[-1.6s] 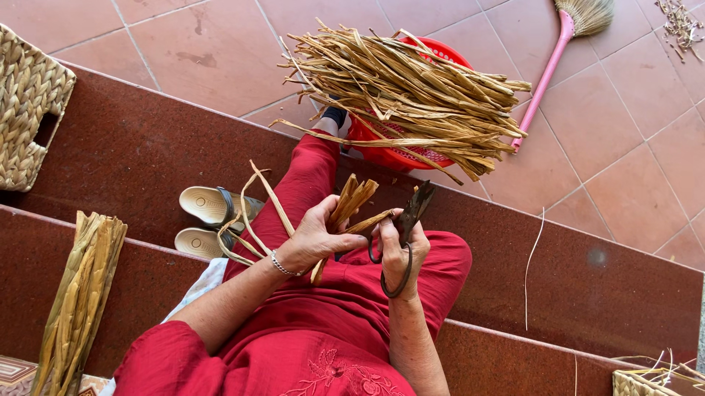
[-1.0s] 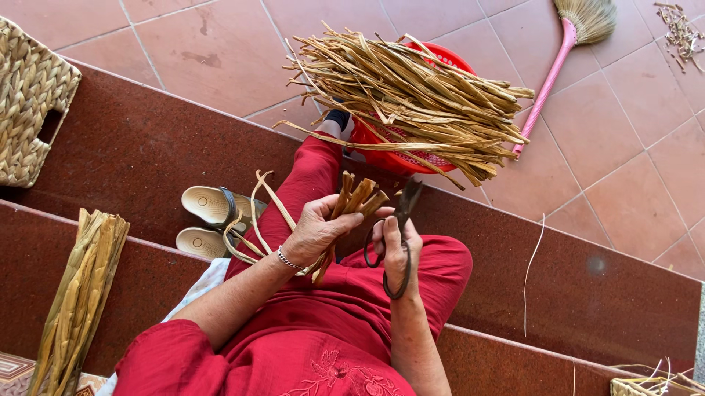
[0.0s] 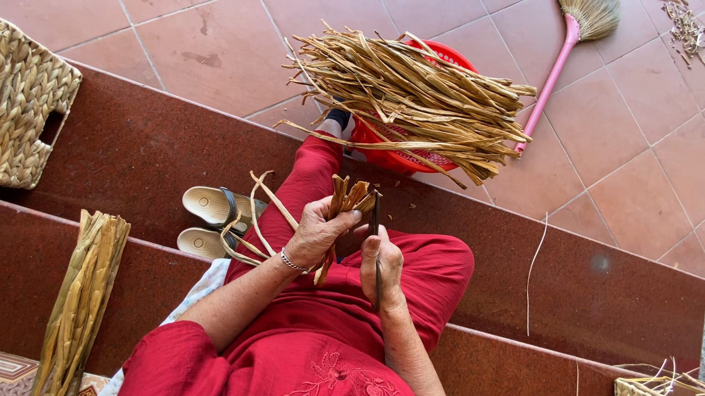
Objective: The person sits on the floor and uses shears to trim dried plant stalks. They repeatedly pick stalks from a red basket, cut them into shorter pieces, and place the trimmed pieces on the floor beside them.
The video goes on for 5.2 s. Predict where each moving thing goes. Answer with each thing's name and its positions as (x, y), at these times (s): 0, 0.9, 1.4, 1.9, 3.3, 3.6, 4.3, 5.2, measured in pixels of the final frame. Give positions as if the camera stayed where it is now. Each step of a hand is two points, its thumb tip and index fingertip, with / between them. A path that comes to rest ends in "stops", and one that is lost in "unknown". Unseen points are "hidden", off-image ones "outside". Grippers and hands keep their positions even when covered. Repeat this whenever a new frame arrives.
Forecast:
dark metal shears: (376, 236) (404, 230) (400, 229) (417, 226) (383, 230) (403, 222) (399, 221) (382, 231)
bunch of dried stalks: (337, 218) (341, 222) (352, 235) (351, 227) (108, 133) outside (78, 344) hidden
left hand: (356, 213)/(363, 205) (362, 218)/(369, 207) (369, 236)/(378, 233) (368, 228)/(370, 225) (35, 72)/(65, 88) outside (97, 242)/(85, 236) (217, 172)/(216, 165)
right hand: (376, 239)/(360, 234) (398, 222)/(382, 220) (379, 224)/(382, 213) (395, 225)/(415, 195) (374, 225)/(371, 225) (391, 215)/(392, 218) (388, 213)/(392, 217) (375, 223)/(374, 217)

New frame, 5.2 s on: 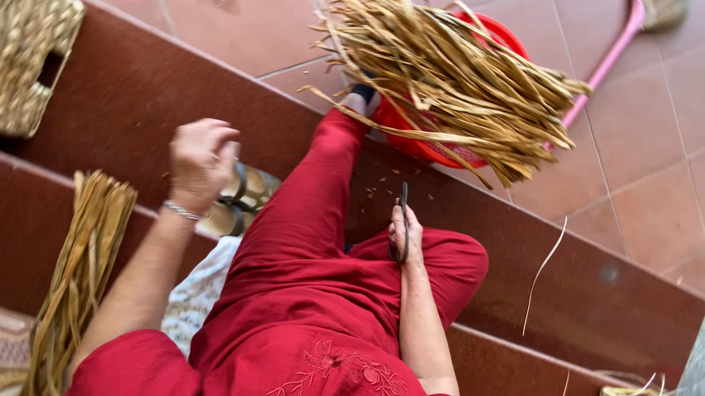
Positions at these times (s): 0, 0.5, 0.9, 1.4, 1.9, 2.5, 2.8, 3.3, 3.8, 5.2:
dark metal shears: (402, 218) (407, 217) (432, 221) (440, 235) (415, 256) (412, 256) (407, 258) (408, 257) (412, 236) (431, 250)
bunch of dried stalks: hidden (397, 136) (429, 157) (410, 231) (391, 228) (380, 232) (379, 235) (378, 240) (382, 226) (392, 209)
left hand: (231, 146)/(231, 138) (427, 148)/(433, 134) (430, 158)/(428, 156) (413, 227)/(416, 215) (409, 220)/(414, 217) (406, 221)/(405, 223) (406, 224)/(404, 226) (407, 228)/(403, 232) (416, 212)/(413, 214) (430, 220)/(426, 223)
right hand: (396, 208)/(395, 201) (409, 208)/(396, 205) (439, 215)/(428, 204) (416, 229)/(437, 217) (408, 261)/(411, 227) (408, 264)/(410, 229) (406, 260)/(399, 235) (410, 259)/(396, 241) (438, 232)/(402, 220) (436, 248)/(431, 225)

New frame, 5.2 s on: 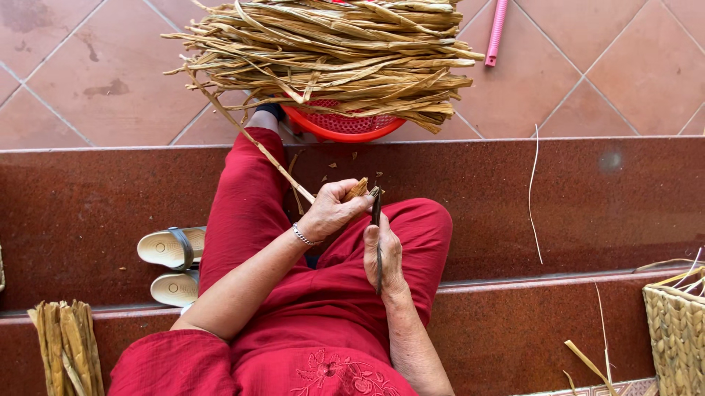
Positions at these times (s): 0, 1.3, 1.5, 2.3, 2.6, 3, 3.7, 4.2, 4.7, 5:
dark metal shears: (377, 228) (391, 212) (389, 213) (383, 218) (370, 227) (372, 223) (396, 216) (368, 225) (359, 231) (361, 230)
bunch of dried stalks: (328, 204) (367, 129) (384, 126) (346, 193) (336, 201) (333, 207) stops
left hand: (370, 198)/(369, 202) (409, 115)/(407, 106) (420, 111)/(417, 104) (369, 180)/(370, 180) (359, 190)/(358, 191) (348, 188)/(351, 193) (354, 200)/(354, 198) (346, 192)/(350, 189) (348, 192)/(348, 196) (349, 193)/(350, 197)
right hand: (373, 225)/(375, 202) (413, 202)/(378, 199) (407, 200)/(376, 197) (381, 211)/(372, 199) (365, 223)/(364, 205) (375, 223)/(359, 209) (378, 205)/(379, 204) (348, 225)/(355, 205) (348, 230)/(355, 206) (354, 228)/(354, 215)

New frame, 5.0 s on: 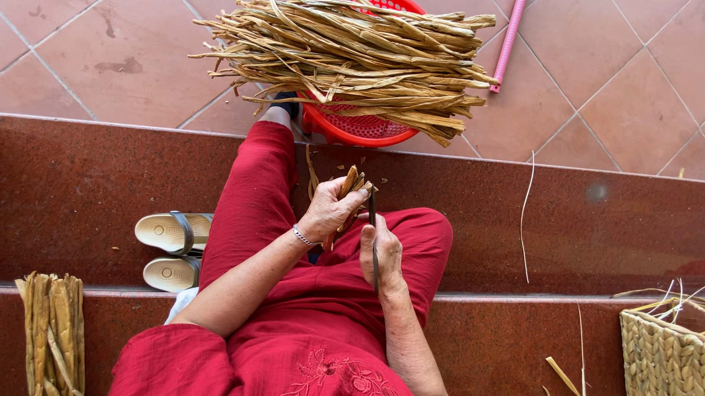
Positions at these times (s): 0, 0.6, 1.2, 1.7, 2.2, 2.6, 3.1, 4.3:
dark metal shears: (372, 229) (375, 226) (398, 213) (398, 212) (401, 211) (414, 215) (368, 225) (366, 232)
bunch of dried stalks: (345, 200) (348, 205) (362, 158) (405, 119) (394, 119) (353, 159) (329, 201) (336, 204)
left hand: (365, 191)/(365, 196) (369, 201)/(370, 203) (390, 137)/(386, 128) (441, 106)/(440, 96) (427, 92)/(424, 90) (375, 131)/(378, 133) (357, 199)/(359, 197) (358, 203)/(357, 200)
right hand: (369, 225)/(364, 214) (377, 225)/(364, 221) (405, 200)/(382, 203) (401, 200)/(383, 201) (405, 199)/(386, 200) (414, 204)/(399, 197) (362, 228)/(360, 207) (364, 235)/(356, 220)

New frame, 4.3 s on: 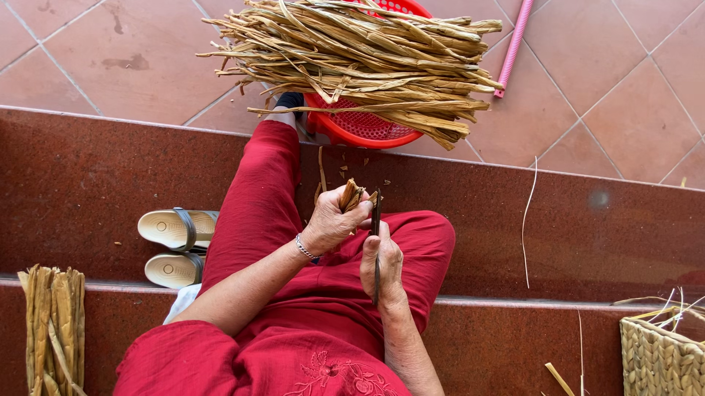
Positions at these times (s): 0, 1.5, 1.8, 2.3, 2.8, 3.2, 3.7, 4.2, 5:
dark metal shears: (376, 235) (402, 217) (439, 202) (417, 216) (379, 235) (370, 245) (367, 245) (387, 235) (389, 225)
bunch of dried stalks: (346, 207) (361, 130) (374, 163) (347, 205) (336, 216) (334, 215) (337, 219) (336, 220) (365, 113)
left hand: (368, 206)/(367, 203) (399, 113)/(396, 110) (394, 163)/(384, 161) (370, 205)/(368, 196) (358, 207)/(365, 201) (359, 211)/(362, 206) (361, 213)/(361, 215) (358, 211)/(360, 216) (389, 105)/(386, 90)
right hand: (375, 238)/(365, 223) (409, 204)/(388, 205) (430, 191)/(434, 181) (389, 216)/(401, 201) (374, 241)/(366, 212) (362, 248)/(364, 223) (363, 250)/(365, 225) (392, 236)/(370, 225) (404, 214)/(375, 215)

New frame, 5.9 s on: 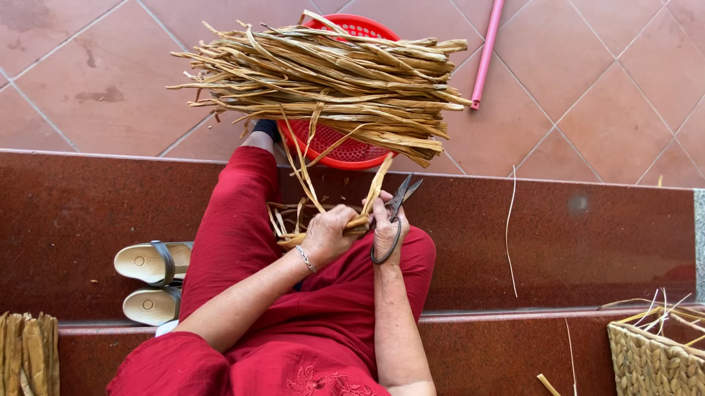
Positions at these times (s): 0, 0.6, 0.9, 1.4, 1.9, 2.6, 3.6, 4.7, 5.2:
dark metal shears: (392, 211) (353, 258) (339, 281) (331, 286) (343, 269) (350, 258) (363, 251) (388, 224) (389, 221)
bunch of dried stalks: (325, 229) (308, 235) (298, 238) (297, 241) (307, 248) (309, 249) (314, 245) outside outside
left hand: (363, 229)/(356, 221) (329, 206)/(338, 203) (313, 205)/(322, 206) (317, 217)/(325, 209) (330, 231)/(333, 232) (332, 236)/(335, 237) (334, 244)/(334, 242) outside outside
right hand: (378, 200)/(377, 191) (329, 258)/(335, 247) (322, 269)/(325, 259) (310, 276)/(319, 257) (339, 268)/(331, 254) (352, 261)/(337, 253) (344, 241)/(343, 235) (373, 210)/(376, 213) (372, 208)/(375, 210)

